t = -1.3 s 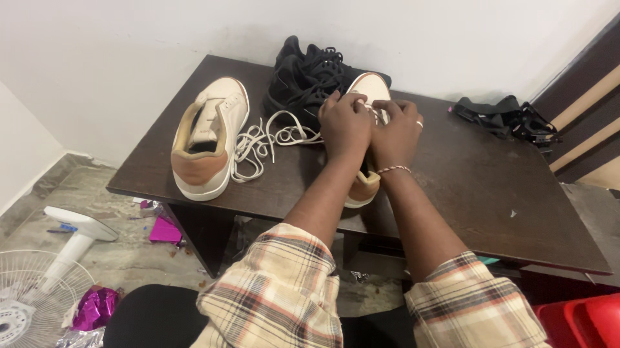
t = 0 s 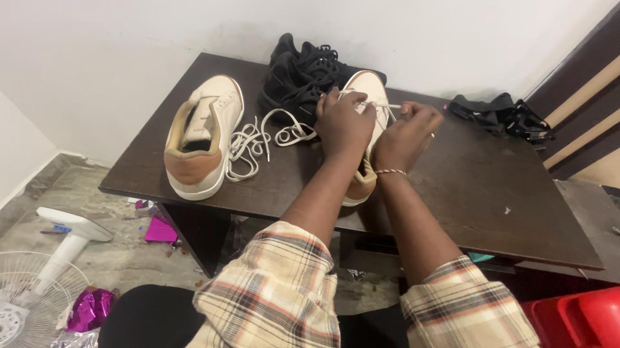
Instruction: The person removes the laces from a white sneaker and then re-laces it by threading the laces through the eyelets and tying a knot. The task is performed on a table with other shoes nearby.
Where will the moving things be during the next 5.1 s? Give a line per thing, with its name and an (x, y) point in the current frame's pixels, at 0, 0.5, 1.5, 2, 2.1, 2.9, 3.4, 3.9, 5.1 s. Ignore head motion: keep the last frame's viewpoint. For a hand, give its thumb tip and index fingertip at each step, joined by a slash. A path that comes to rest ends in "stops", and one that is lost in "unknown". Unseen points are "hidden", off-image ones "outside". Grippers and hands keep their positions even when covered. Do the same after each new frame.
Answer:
white shoelace: (386, 106) (368, 100) (387, 105) (413, 113) (418, 114) (409, 121) (420, 117) (416, 121) (425, 176)
left hand: (368, 109)/(363, 100) (371, 102)/(371, 97) (376, 97)/(385, 91) (373, 110)/(373, 100) (372, 111)/(372, 104) (390, 101)/(392, 95) (369, 110)/(372, 104) (388, 103)/(395, 95) (366, 108)/(359, 99)
right hand: (408, 108)/(406, 113) (389, 112)/(402, 94) (376, 109)/(391, 89) (401, 106)/(409, 104) (412, 104)/(412, 104) (370, 109)/(380, 99) (406, 103)/(407, 100) (373, 108)/(387, 101) (450, 128)/(453, 109)

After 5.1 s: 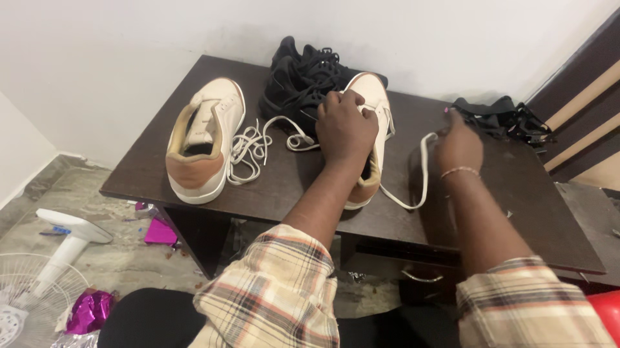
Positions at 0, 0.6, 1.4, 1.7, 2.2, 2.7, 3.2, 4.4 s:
white shoelace: (423, 179) (358, 98) (362, 103) (362, 103) (359, 102) (370, 104) (372, 101) (387, 99)
left hand: (365, 111)/(358, 102) (347, 101)/(341, 97) (353, 105)/(347, 99) stops
right hand: (447, 131)/(451, 111) (371, 99)/(368, 92) (363, 105)/(368, 102) (371, 100)/(379, 102) (362, 100)/(369, 94) (387, 102)/(394, 92) (377, 96)/(383, 99) (386, 105)/(395, 92)

